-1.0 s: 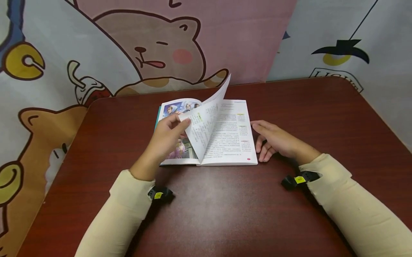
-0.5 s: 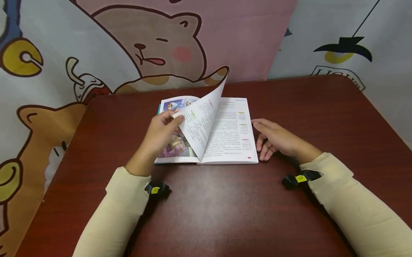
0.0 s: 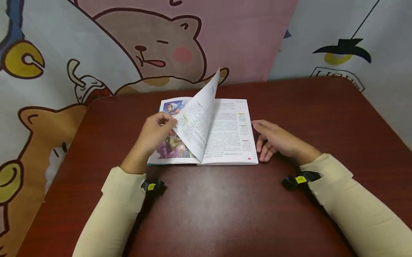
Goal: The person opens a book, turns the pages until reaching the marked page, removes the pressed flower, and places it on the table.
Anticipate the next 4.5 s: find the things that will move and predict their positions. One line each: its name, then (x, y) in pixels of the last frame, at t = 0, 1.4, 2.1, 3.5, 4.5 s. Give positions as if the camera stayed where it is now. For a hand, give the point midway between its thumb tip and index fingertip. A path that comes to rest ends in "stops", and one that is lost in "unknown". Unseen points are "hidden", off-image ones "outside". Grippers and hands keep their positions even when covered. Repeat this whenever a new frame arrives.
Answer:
left hand: (179, 122) (168, 143) (166, 148) (178, 135) (195, 142)

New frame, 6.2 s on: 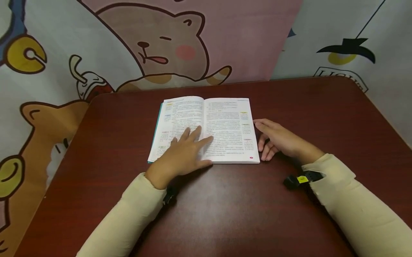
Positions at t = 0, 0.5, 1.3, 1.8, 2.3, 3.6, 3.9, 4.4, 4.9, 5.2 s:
left hand: (217, 149) (218, 150) (217, 152) (220, 152) (220, 152) (221, 145) (223, 142) (221, 151) (224, 137) (224, 139)

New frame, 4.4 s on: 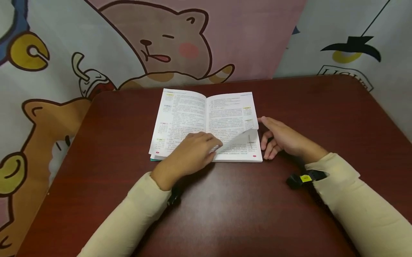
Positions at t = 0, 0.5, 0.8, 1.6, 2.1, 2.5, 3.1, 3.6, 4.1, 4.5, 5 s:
left hand: (223, 150) (227, 135) (227, 138) (228, 133) (221, 122) (210, 113) (200, 112) (192, 111) (184, 114) (179, 121) (175, 132)

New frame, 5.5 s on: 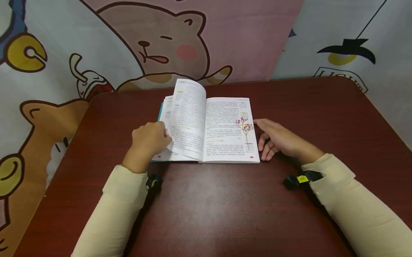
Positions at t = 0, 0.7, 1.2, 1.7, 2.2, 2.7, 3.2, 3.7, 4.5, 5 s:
left hand: (168, 138) (166, 142) (172, 131) (184, 127) (195, 128) (203, 136) (205, 140) stops

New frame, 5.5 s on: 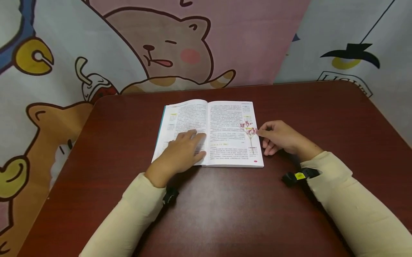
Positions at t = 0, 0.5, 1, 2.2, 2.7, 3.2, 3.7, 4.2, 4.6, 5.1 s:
pink pressed flower sprig: (249, 131) (250, 130) (250, 130) (264, 126) (267, 125) stops
right hand: (261, 134) (262, 134) (263, 133) (276, 124) (280, 123) (281, 124) stops

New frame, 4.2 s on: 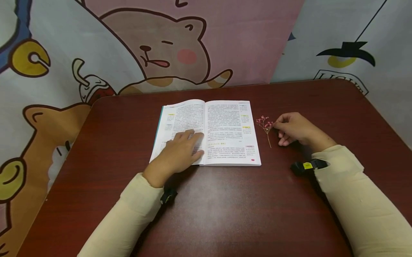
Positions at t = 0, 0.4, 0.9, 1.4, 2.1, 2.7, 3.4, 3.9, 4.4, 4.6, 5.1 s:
right hand: (279, 126) (279, 126) (277, 125) (270, 124) (262, 131) (259, 137) (259, 140) stops

